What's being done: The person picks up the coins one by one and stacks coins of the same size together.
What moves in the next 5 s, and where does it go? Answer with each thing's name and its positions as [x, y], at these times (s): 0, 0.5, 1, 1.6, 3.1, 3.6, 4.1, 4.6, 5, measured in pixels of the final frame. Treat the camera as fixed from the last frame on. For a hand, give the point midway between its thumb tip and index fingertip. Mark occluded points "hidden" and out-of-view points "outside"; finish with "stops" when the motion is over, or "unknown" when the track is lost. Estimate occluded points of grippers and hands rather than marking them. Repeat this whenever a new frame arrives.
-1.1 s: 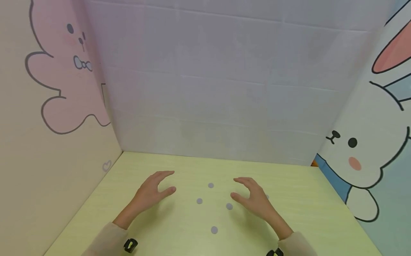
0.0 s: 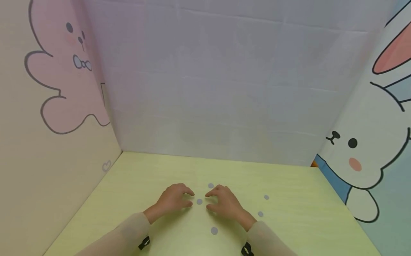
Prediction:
large silver coin: [200, 202] [200, 202] [200, 202] [196, 204] [186, 205] stops
left hand: [192, 201] [195, 202] [197, 202] [193, 203] [183, 206] stops
right hand: [205, 202] [203, 204] [201, 203] [195, 204] [192, 202] [211, 196] [218, 215] [218, 229] [215, 232]

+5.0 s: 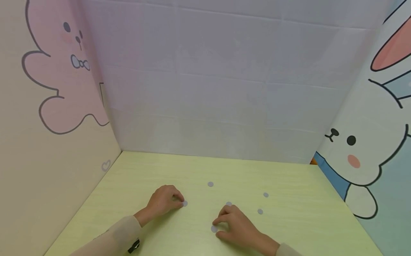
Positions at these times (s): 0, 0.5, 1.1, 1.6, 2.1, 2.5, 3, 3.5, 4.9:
large silver coin: [215, 229] [214, 229] [213, 229] [208, 217] [202, 207] [198, 203] [192, 201] [186, 201] [184, 200]
right hand: [214, 230] [213, 229] [212, 229] [206, 217] [201, 207] [197, 203] [191, 201] [186, 201] [185, 200]

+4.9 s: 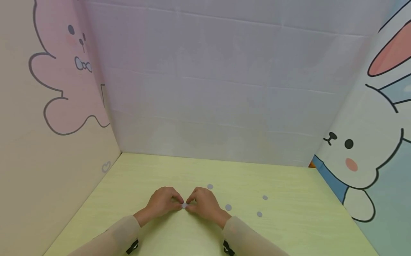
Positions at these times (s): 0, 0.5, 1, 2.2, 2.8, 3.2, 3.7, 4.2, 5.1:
right hand: [185, 206] [185, 206] [184, 206] [184, 206] [190, 206] [206, 191] [211, 187] [209, 187] [210, 193]

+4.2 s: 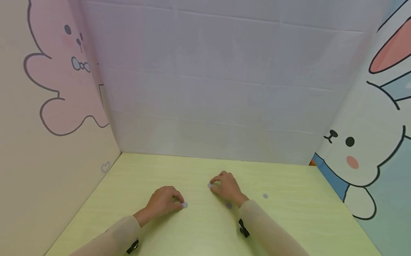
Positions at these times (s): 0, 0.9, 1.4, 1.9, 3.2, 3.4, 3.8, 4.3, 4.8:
large silver coin: [210, 186] [212, 192] [213, 198] [212, 203] [214, 206] stops
left hand: [182, 206] [183, 206] [183, 206] [183, 206] [183, 205] [183, 206] [184, 204] [193, 201] [205, 205]
right hand: [209, 186] [211, 192] [212, 198] [212, 203] [212, 207] stops

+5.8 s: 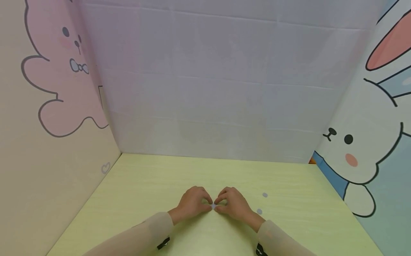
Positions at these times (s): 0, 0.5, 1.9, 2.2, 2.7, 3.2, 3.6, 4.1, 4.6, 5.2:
large silver coin: hidden [228, 204] [228, 205] [228, 204] [227, 204] [226, 205] [223, 205] [217, 205] stops
right hand: [214, 207] [217, 206] [228, 205] [228, 205] [226, 205] [226, 205] [223, 205] [218, 205] stops

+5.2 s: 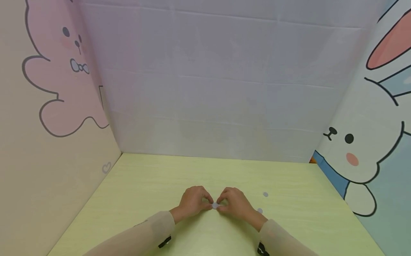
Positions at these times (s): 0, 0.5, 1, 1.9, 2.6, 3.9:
right hand: [216, 206] [215, 206] [215, 206] [215, 206] [226, 202] [259, 209]

